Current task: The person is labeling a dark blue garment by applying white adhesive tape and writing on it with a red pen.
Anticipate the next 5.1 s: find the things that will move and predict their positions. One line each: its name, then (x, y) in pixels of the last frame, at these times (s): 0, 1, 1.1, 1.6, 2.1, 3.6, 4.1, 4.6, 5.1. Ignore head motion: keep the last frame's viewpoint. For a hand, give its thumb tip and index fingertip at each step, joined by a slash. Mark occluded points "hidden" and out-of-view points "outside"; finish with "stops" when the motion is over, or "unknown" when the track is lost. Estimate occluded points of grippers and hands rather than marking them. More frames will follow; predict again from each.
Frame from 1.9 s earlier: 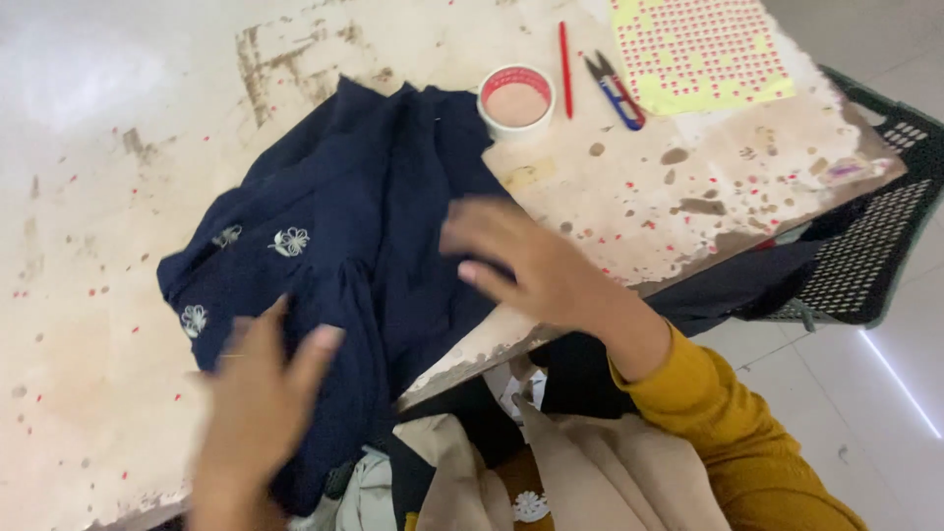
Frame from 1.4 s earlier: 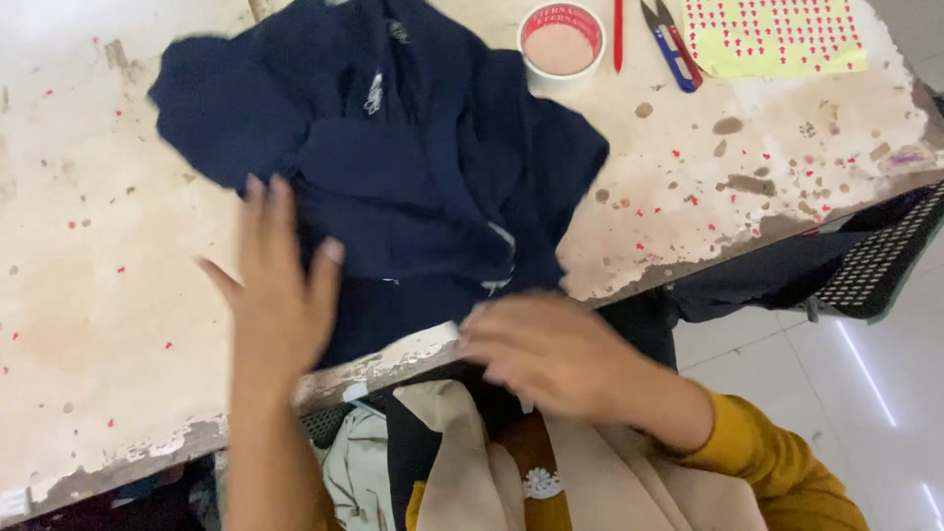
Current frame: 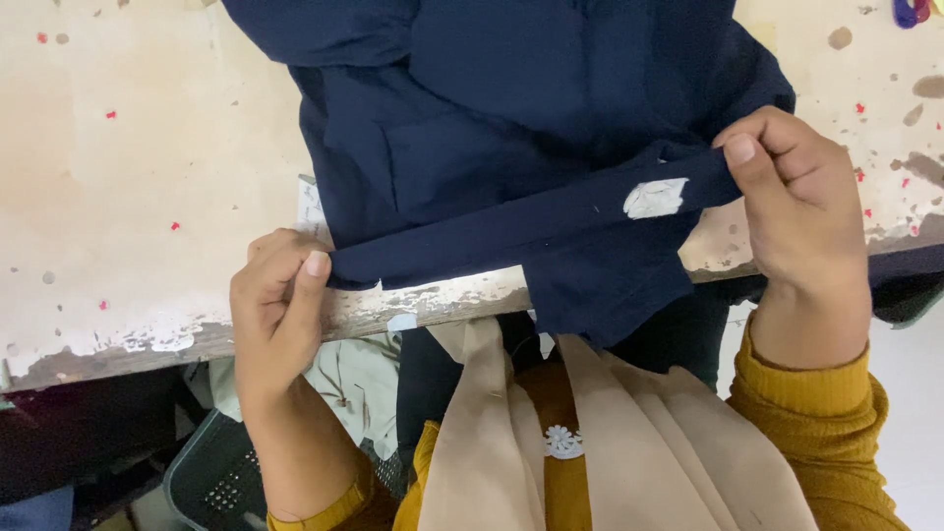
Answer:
dark blue embroidered garment: (516, 133) (537, 145) (541, 142) (458, 129) (410, 158) (334, 202) (235, 112) (267, 131) (454, 68)
left hand: (319, 253)/(325, 296) (355, 290)/(388, 299) (326, 229)/(362, 220) (333, 146)/(284, 165) (270, 129)/(289, 125) outside outside unknown
right hand: (734, 131)/(720, 160) (785, 162)/(761, 189) (733, 220)/(736, 168) (662, 128)/(615, 117) (522, 102)/outside (637, 273)/(636, 243) outside (318, 384)/(219, 279) (624, 218)/(572, 236)

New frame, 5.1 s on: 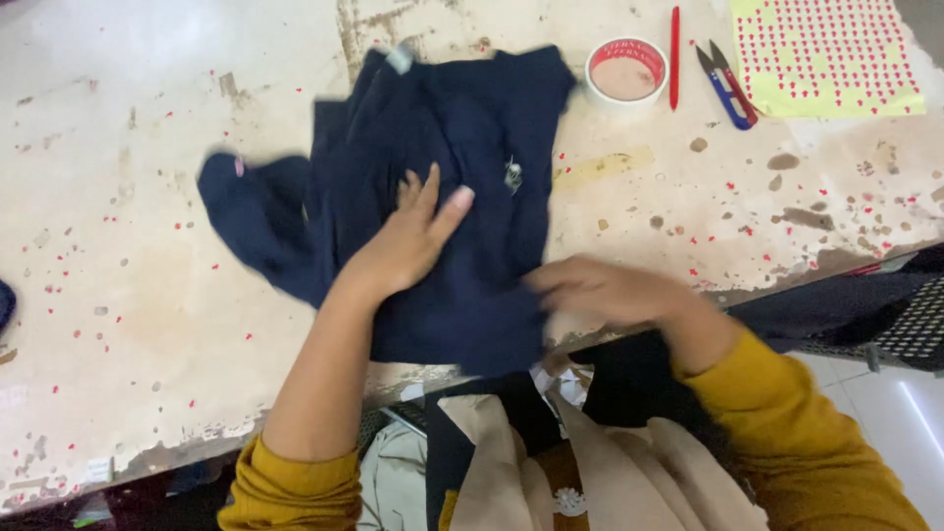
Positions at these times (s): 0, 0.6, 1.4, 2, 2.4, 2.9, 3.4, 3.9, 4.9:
dark blue embroidered garment: (428, 207) (464, 219) (448, 174) (445, 183) (450, 183) (448, 178) (457, 175) (445, 173) (445, 173)
white tape roll with red core: (625, 74) (625, 74) (625, 74) (625, 74) (625, 74) (625, 74) outside (523, 57) (450, 158)
left hand: (455, 193)/(435, 162) (372, 394)/(316, 331) (342, 211)/(373, 180) (431, 263)/(390, 190) (430, 213)/(417, 155) (550, 224)/(516, 146) (560, 278)/(555, 206) (569, 282)/(570, 214) (404, 153)/(444, 118)
right hand: (556, 285)/(528, 305) (413, 179)/(425, 160) (371, 71)/outside (515, 155)/(489, 136) (604, 58)/(584, 44) (667, 71)/(680, 64) (638, 37)/(667, 25) (544, 82)/(544, 76) (491, 199)/(475, 186)

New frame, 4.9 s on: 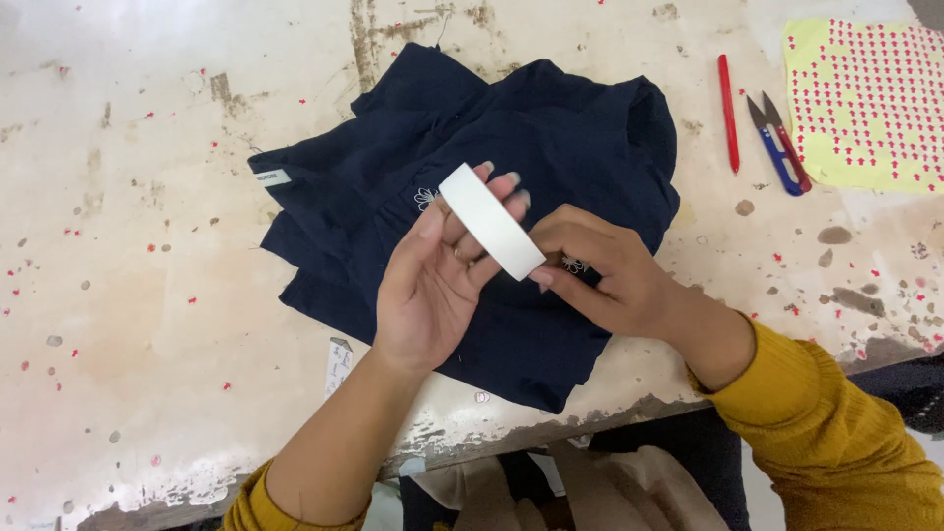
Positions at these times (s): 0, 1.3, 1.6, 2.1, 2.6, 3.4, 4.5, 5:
white tape roll with red core: (491, 221) (497, 218) (502, 227) (525, 215) (502, 213) (559, 198) (652, 145) (719, 244)
strip of white tape: hidden hidden hidden hidden (576, 239) (718, 225) (806, 108) outside
left hand: (442, 219)/(487, 173) (538, 272)/(538, 242) (541, 275)/(541, 243) (554, 274)/(542, 243) (532, 257)/(526, 249) (603, 245)/(600, 194) (711, 199)/(721, 139) (727, 287)/(741, 274)
right hand: (537, 275)/(519, 258) (564, 229)/(570, 215) (570, 211)/(564, 218) (578, 202)/(574, 199) (552, 229)/(591, 168) (595, 183)/(599, 171) (728, 91)/(721, 107) (890, 56)/(869, 13)

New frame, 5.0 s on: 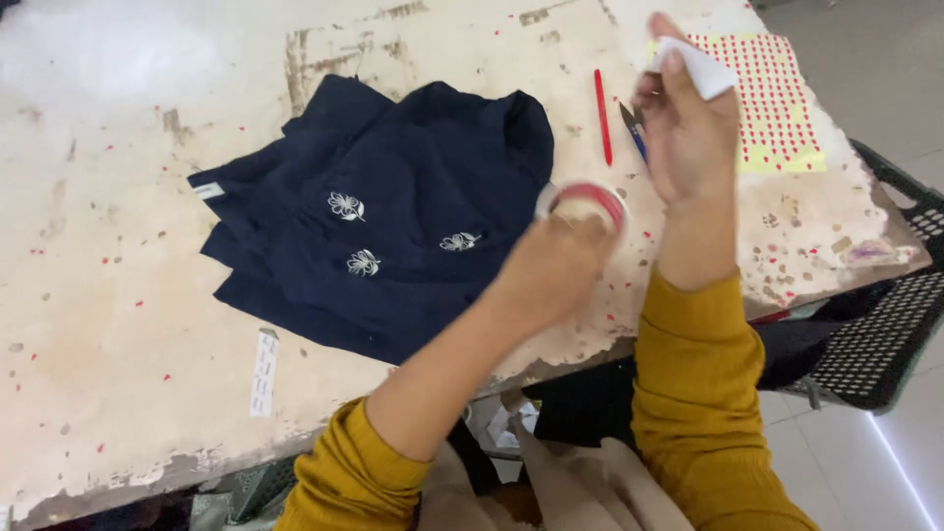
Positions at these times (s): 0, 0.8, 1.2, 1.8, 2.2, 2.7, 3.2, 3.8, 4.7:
white tape roll with red core: (583, 215) (644, 236) stops
strip of white tape: (699, 68) (413, 139) (379, 207) (383, 199) (362, 202) stops
red pen: (603, 117) (603, 117) (603, 117) (603, 117) (590, 78) (544, 67) (457, 161) (442, 193) (456, 152)
left hand: (591, 251)/(603, 239) (422, 258)/(386, 188) (424, 269)/(380, 193) (423, 272)/(421, 228) (423, 262)/(418, 218) (428, 228)/(427, 191) (425, 240)/(425, 201) (428, 243)/(424, 191) (417, 233)/(427, 185)
right hand: (670, 50)/(665, 19) (409, 150)/(405, 148) (399, 231)/(405, 215) (396, 179)/(430, 148) (550, 85)/(580, 70) (527, 81)/(531, 90) (379, 201)/(415, 202) (393, 213)/(422, 220) (383, 173)/(416, 197)

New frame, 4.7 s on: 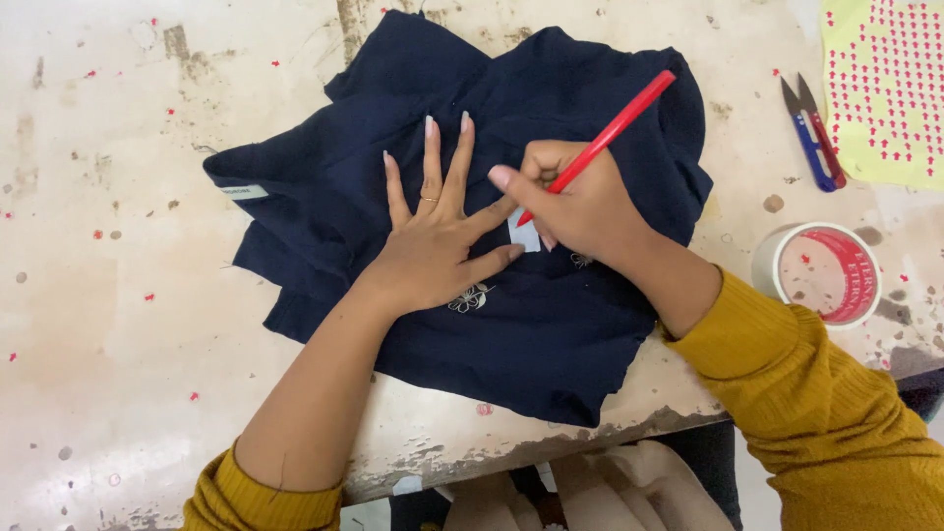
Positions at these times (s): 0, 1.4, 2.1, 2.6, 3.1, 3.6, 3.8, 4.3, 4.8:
red pen: (596, 149) (560, 179) (551, 188) (550, 188) (550, 183) (546, 147) (551, 161) (555, 167) (578, 139)
right hand: (495, 173)/(536, 210) (483, 209)/(539, 225) (484, 202)/(536, 221) (485, 195)/(536, 220) (482, 206)/(532, 224) (479, 195)/(532, 210) (477, 202)/(533, 216) (481, 199)/(536, 214) (486, 182)/(538, 204)

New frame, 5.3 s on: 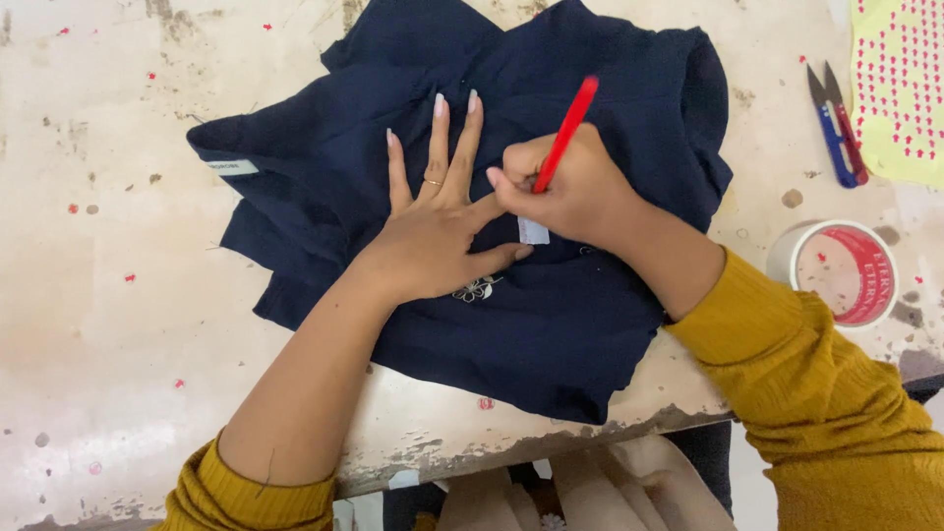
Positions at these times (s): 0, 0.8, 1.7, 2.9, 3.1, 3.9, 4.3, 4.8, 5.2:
red pen: (565, 136) (574, 140) (602, 115) (559, 102) (563, 100) (559, 110) (553, 112) (560, 99) (550, 100)
left hand: (524, 254)/(536, 163) (524, 252)/(540, 171) (526, 252)/(537, 161) (526, 252)/(529, 152) (526, 253)/(528, 150) (527, 254)/(527, 151) (528, 253)/(522, 142) stops
right hand: (490, 175)/(547, 191) (494, 167)/(550, 190) (502, 142)/(549, 181) (490, 148)/(541, 164) (491, 145)/(541, 165) (489, 139)/(535, 168) (490, 132)/(536, 162) stops

